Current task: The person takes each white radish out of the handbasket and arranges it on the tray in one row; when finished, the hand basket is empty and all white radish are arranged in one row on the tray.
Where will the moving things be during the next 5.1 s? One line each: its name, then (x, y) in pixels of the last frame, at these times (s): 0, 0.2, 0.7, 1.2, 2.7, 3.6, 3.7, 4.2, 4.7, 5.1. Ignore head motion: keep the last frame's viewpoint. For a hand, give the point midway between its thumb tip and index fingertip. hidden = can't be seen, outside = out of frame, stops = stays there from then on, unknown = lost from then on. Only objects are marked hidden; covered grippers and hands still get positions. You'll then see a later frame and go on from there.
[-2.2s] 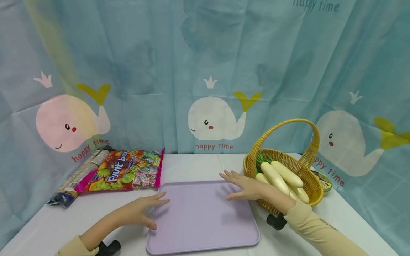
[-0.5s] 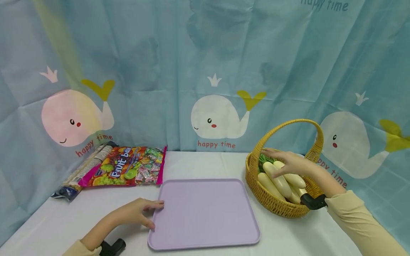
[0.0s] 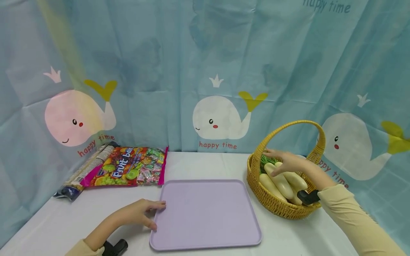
white radish with green top: (279, 181) (279, 181) (279, 181) (280, 181) (281, 182) (280, 173) (280, 173) (283, 178) (288, 184) (293, 189)
right hand: (264, 165) (264, 170) (263, 173) (263, 177) (265, 177) (271, 162) (271, 162) (274, 166) (278, 171) (282, 176)

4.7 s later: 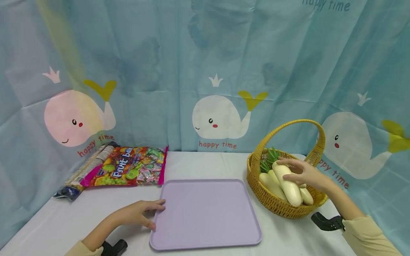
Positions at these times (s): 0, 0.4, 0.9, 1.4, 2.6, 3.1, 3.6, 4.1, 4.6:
white radish with green top: (288, 183) (291, 188) (295, 193) (296, 205) (226, 194) (198, 192) (188, 202) (180, 206) (174, 210)
right hand: (278, 171) (282, 176) (286, 181) (287, 193) (216, 183) (191, 180) (178, 192) (171, 196) (163, 201)

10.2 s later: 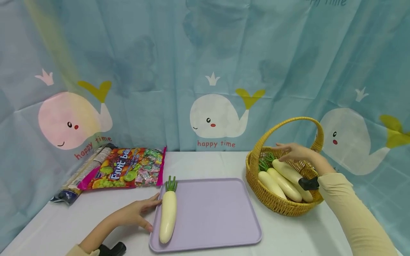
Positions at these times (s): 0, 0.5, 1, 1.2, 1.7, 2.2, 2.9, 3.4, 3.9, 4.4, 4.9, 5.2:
white radish with green top: (288, 172) (288, 172) (290, 176) (290, 175) (288, 171) (288, 166) (292, 175) (290, 187) (288, 202) (281, 223) (250, 211) (234, 206)
right hand: (273, 155) (275, 168) (275, 168) (275, 167) (277, 159) (281, 153) (285, 160) (283, 170) (279, 182) (267, 202) (239, 192) (223, 188)

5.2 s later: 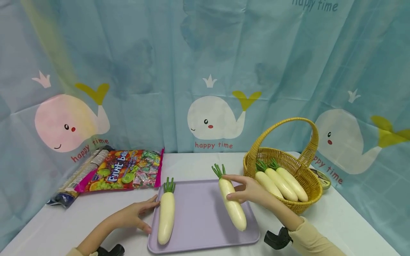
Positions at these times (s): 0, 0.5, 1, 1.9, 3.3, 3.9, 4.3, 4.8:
white radish with green top: (233, 204) (215, 201) (204, 205) (194, 210) (189, 214) (183, 215) stops
right hand: (221, 188) (204, 187) (193, 190) (183, 195) (176, 202) (174, 203) (176, 200) (189, 188)

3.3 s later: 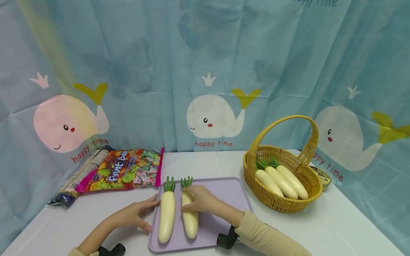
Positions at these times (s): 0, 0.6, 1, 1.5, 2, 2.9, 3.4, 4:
right hand: (176, 201) (174, 202) (176, 199) (189, 187) (237, 178) (271, 161) (258, 161) (256, 163)

